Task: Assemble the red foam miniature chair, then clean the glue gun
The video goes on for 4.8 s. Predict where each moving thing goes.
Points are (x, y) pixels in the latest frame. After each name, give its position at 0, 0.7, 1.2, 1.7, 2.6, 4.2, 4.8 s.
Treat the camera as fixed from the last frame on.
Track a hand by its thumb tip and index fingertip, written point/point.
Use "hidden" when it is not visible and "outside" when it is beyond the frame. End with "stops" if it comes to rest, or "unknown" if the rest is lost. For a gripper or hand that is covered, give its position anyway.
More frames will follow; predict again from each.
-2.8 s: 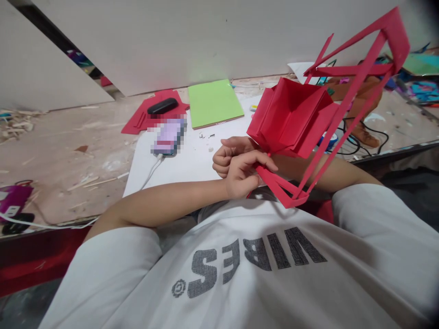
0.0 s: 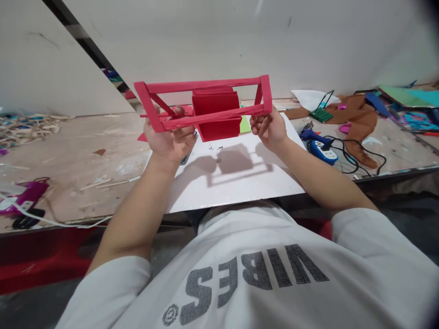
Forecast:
red foam miniature chair with frame: (214, 111) (213, 111) (216, 112) (216, 111) (217, 110) (218, 114) (227, 114)
left hand: (155, 102)/(175, 114) (166, 103)/(176, 115) (179, 109)/(182, 118) (177, 106)/(186, 118) (179, 113)/(186, 120) (175, 103)/(184, 122) (174, 93)/(177, 107)

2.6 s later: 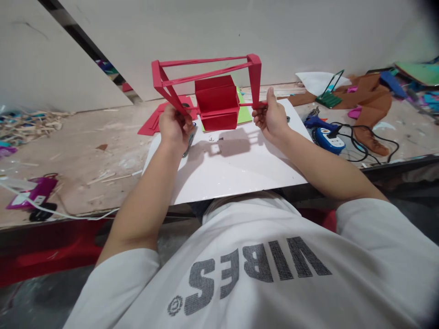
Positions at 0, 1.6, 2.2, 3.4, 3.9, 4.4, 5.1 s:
red foam miniature chair with frame: (215, 99) (216, 103) (225, 101) (224, 157) (224, 156) (224, 154) (224, 151)
left hand: (176, 104)/(184, 110) (171, 92)/(182, 113) (166, 80)/(171, 96) (182, 158)/(183, 165) (182, 155)/(184, 166) (181, 152)/(183, 158) (181, 152)/(182, 160)
right hand: (271, 80)/(259, 105) (262, 75)/(259, 102) (267, 78)/(275, 85) (267, 145)/(265, 145) (268, 144)/(262, 146) (267, 144)/(264, 145) (268, 145)/(269, 131)

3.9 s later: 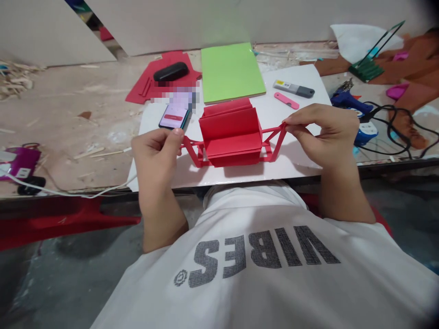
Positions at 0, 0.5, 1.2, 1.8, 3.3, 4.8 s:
red foam miniature chair with frame: (231, 137) (231, 134) (231, 130) (239, 129) (237, 124) (244, 134)
left hand: (179, 132)/(182, 146) (178, 127)/(180, 135) (178, 128)/(179, 139) (188, 141)/(195, 139) (205, 144)/(202, 142) (207, 154)/(205, 144)
right hand: (288, 125)/(282, 127) (288, 125)/(283, 127) (288, 126)/(292, 108) (298, 118)/(293, 114) (279, 137)/(281, 104) (326, 105)/(310, 120)

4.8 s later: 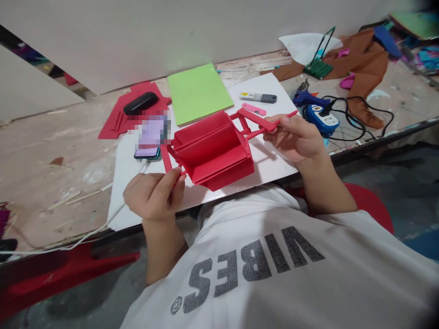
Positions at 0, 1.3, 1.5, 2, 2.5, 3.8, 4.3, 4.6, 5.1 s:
red foam miniature chair with frame: (213, 152) (213, 153) (213, 153) (212, 153) (211, 153) (210, 153) (214, 151) (164, 133) (184, 149)
left hand: (183, 177)/(180, 168) (183, 180)/(177, 171) (184, 179)/(180, 170) (183, 179)/(178, 171) (184, 177)/(175, 171) (180, 177)/(175, 171) (186, 177)/(175, 173) (161, 162)/(158, 179) (185, 184)/(171, 203)
right hand: (277, 113)/(271, 126) (274, 117)/(271, 127) (275, 117)/(271, 127) (273, 114)/(269, 127) (273, 114)/(268, 127) (266, 130)/(263, 128) (259, 124)/(263, 127) (265, 119)/(265, 116) (277, 107)/(275, 122)

